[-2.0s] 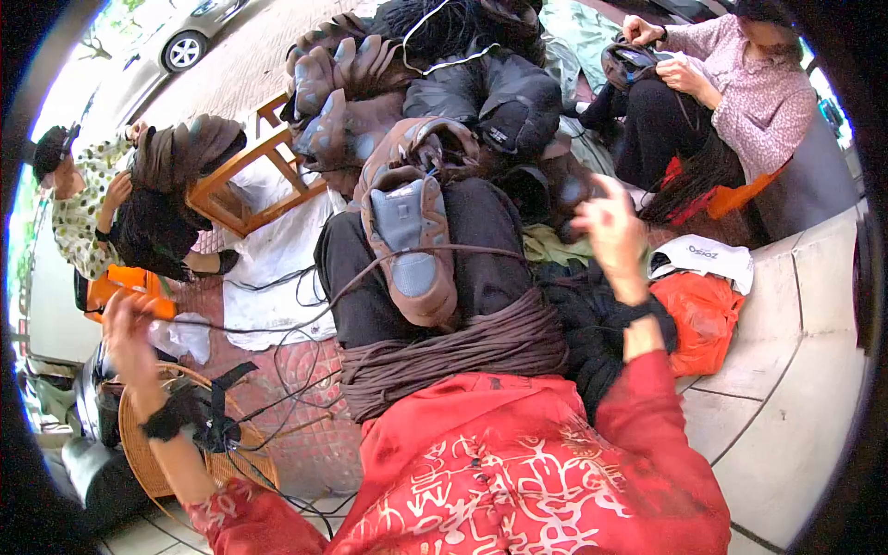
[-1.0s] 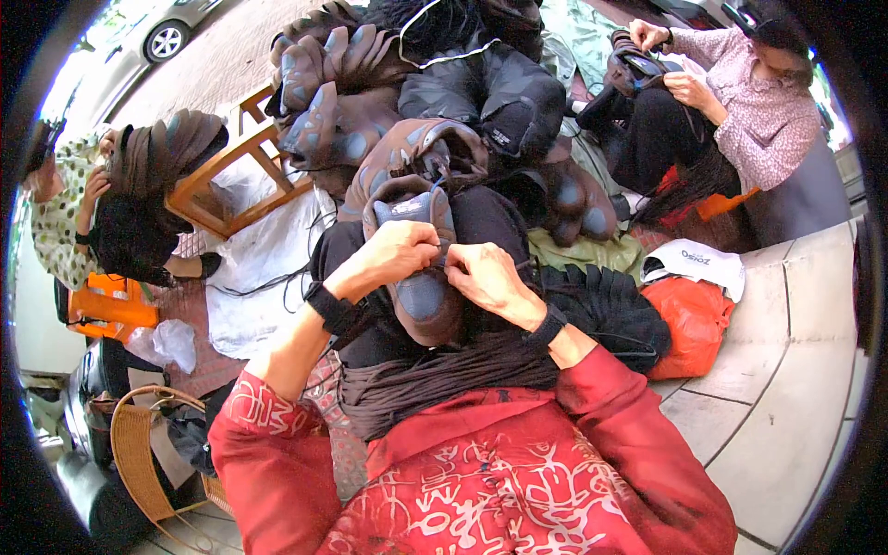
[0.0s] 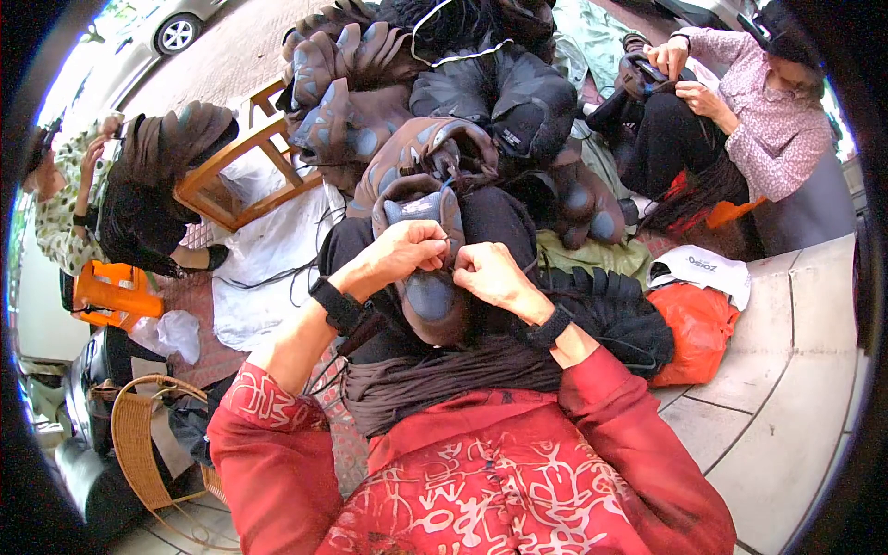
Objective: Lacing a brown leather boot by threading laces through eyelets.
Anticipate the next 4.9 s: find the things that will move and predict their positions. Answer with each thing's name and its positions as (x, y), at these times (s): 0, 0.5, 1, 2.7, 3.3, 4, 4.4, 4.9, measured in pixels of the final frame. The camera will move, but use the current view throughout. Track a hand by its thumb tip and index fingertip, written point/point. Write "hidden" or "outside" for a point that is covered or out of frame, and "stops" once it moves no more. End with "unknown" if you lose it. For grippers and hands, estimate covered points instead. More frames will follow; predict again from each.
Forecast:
dark brown shoelace: (447, 265) (447, 268) (445, 268) (447, 254) (407, 271) (418, 274) (418, 271) (413, 268)
left hand: (447, 246)/(447, 254) (444, 243)/(444, 252) (447, 251)/(443, 259) (428, 246)/(427, 241) (394, 264)/(395, 255) (413, 274)/(414, 278) (416, 267)/(415, 273) (409, 271)/(398, 261)
right hand: (456, 277)/(458, 273) (459, 276)/(460, 275) (450, 273)/(456, 273) (461, 265)/(464, 246) (423, 251)/(417, 246) (428, 264)/(419, 258) stops

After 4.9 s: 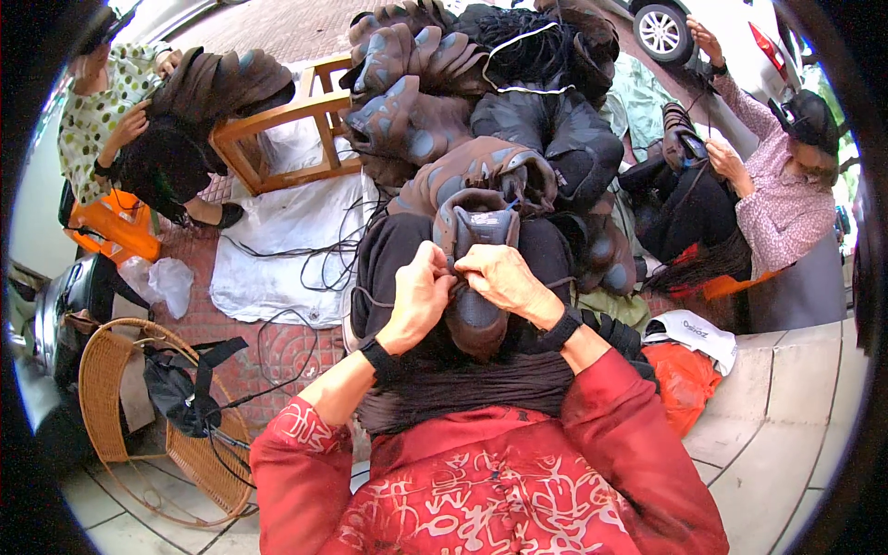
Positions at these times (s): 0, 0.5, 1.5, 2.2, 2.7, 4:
dark brown shoelace: (457, 275) (462, 265) (483, 268) (465, 219) (443, 193) (432, 214)
left hand: (452, 277)/(444, 265) (445, 281)/(456, 254) (459, 272)/(457, 255) (458, 191)/(460, 195) (435, 147)/(445, 148) (409, 145)/(415, 140)
right hand: (467, 275)/(458, 268) (468, 274)/(458, 264) (520, 201)/(518, 194) (476, 229)/(474, 231) (463, 153)/(455, 153) (436, 177)/(424, 197)

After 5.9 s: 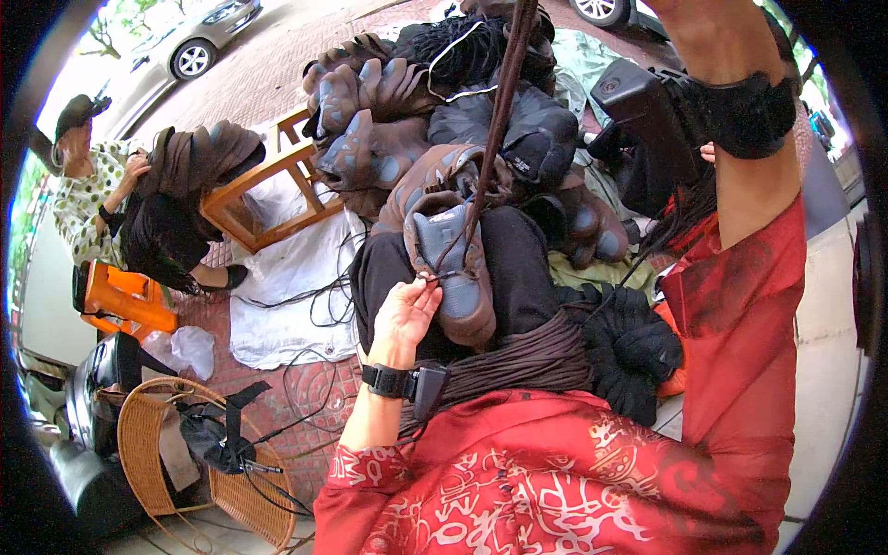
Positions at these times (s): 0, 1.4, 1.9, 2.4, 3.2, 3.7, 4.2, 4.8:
brown leather boot with grey-blue tongue: (451, 269) (450, 269) (449, 262) (459, 257) (460, 252) (452, 256) (438, 267) (466, 258)
dark brown shoelace: (475, 215) (475, 212) (474, 203) (481, 190) (487, 168) (466, 167) (437, 198) (472, 188)
left hand: (420, 279)/(409, 280) (422, 278)/(430, 286) (414, 271)/(424, 278) (470, 288)/(469, 274) (469, 266)/(471, 264) (488, 342)/(501, 329) (488, 335)/(492, 328) (456, 278)/(454, 265)

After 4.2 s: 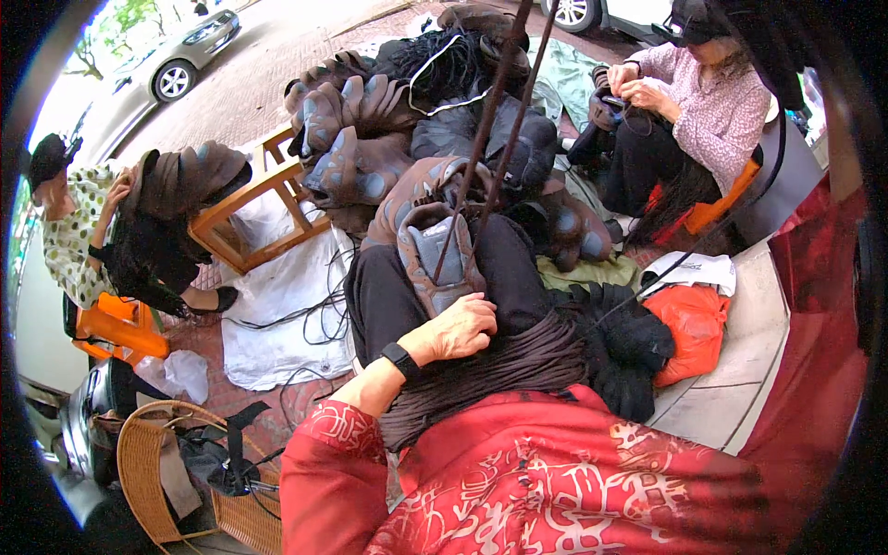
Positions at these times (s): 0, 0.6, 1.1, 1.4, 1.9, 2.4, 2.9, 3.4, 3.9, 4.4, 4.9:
dark brown shoelace: (469, 208) (471, 199) (469, 187) (490, 164) (487, 202) (455, 200) (475, 192) (449, 208) (443, 203) (447, 209) (452, 204)
left hand: (485, 341)/(489, 334) (451, 286)/(448, 274) (469, 283)/(467, 281) (472, 300)/(472, 288) (472, 334)/(485, 310) (454, 288)/(451, 279) (453, 318)/(450, 302) (468, 346)/(478, 317) (444, 288)/(443, 276) (436, 288)/(439, 281) (469, 321)/(466, 312)

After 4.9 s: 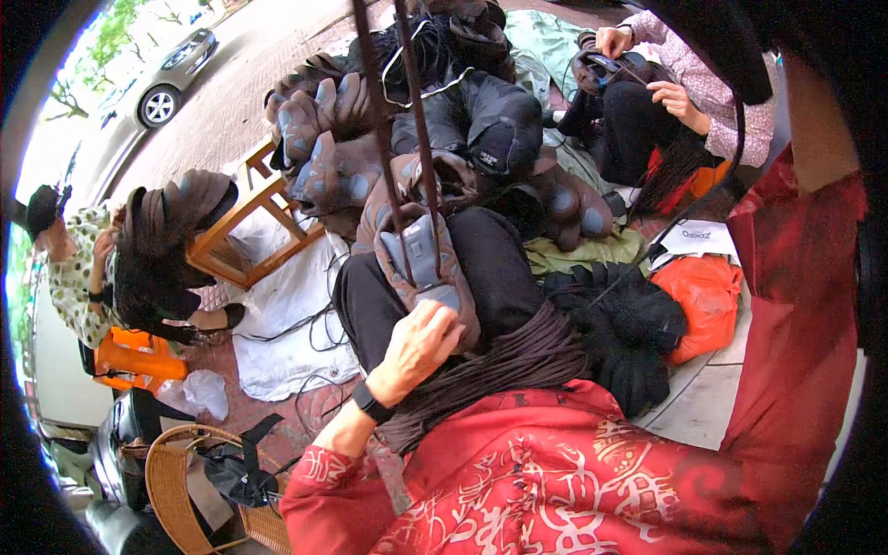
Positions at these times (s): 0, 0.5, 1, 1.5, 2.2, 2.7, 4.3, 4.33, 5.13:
brown leather boot with grey-blue tongue: (429, 277) (423, 283) (402, 290) (421, 283) (432, 287) (437, 291) (435, 284) (434, 285) (446, 285)
dark brown shoelace: (416, 211) (414, 223) (404, 278) (423, 286) (427, 294) (432, 289) (443, 275) (442, 275) (416, 293)
left hand: (454, 326)/(449, 318) (407, 291)/(418, 286) (247, 337)/(281, 369) (284, 309)/(273, 302) (406, 312)/(399, 312) (250, 377)/(248, 372) (433, 263)/(436, 266) (434, 262)/(438, 266) (408, 300)/(411, 301)
right hand: outside (676, 2)/(671, 10) outside (453, 274)/(450, 250) (443, 284)/(450, 296) (634, 201)/(637, 204) (459, 273)/(461, 272) (460, 272)/(462, 272) (419, 280)/(413, 273)

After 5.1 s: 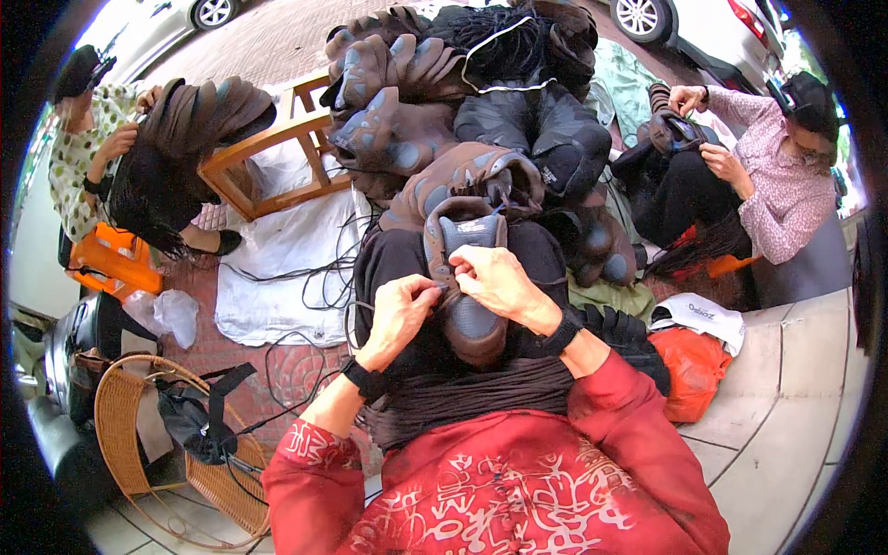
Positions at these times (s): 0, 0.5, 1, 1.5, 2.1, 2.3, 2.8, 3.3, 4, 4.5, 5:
dark brown shoelace: (450, 286) (452, 281) (451, 281) (469, 283) (462, 287) (462, 287) (489, 269) (485, 269) (470, 275) (480, 273) (467, 274)
left hand: (437, 290)/(438, 291) (443, 282)/(435, 284) (442, 282)/(435, 276) (434, 340)/(433, 327) (445, 296)/(441, 291) (444, 296)/(442, 287) (483, 272)/(485, 264) (470, 275)/(472, 270) (428, 273)/(426, 250) (434, 264)/(427, 248) (333, 255)/(320, 242)
right hand: (460, 276)/(454, 266) (462, 283)/(451, 270) (461, 276)/(464, 275) (529, 240)/(524, 229) (487, 267)/(482, 255) (483, 265)/(483, 257) (507, 290)/(503, 263) (502, 284)/(496, 269) (525, 336)/(522, 295) (545, 257)/(545, 246) (521, 286)/(522, 280)

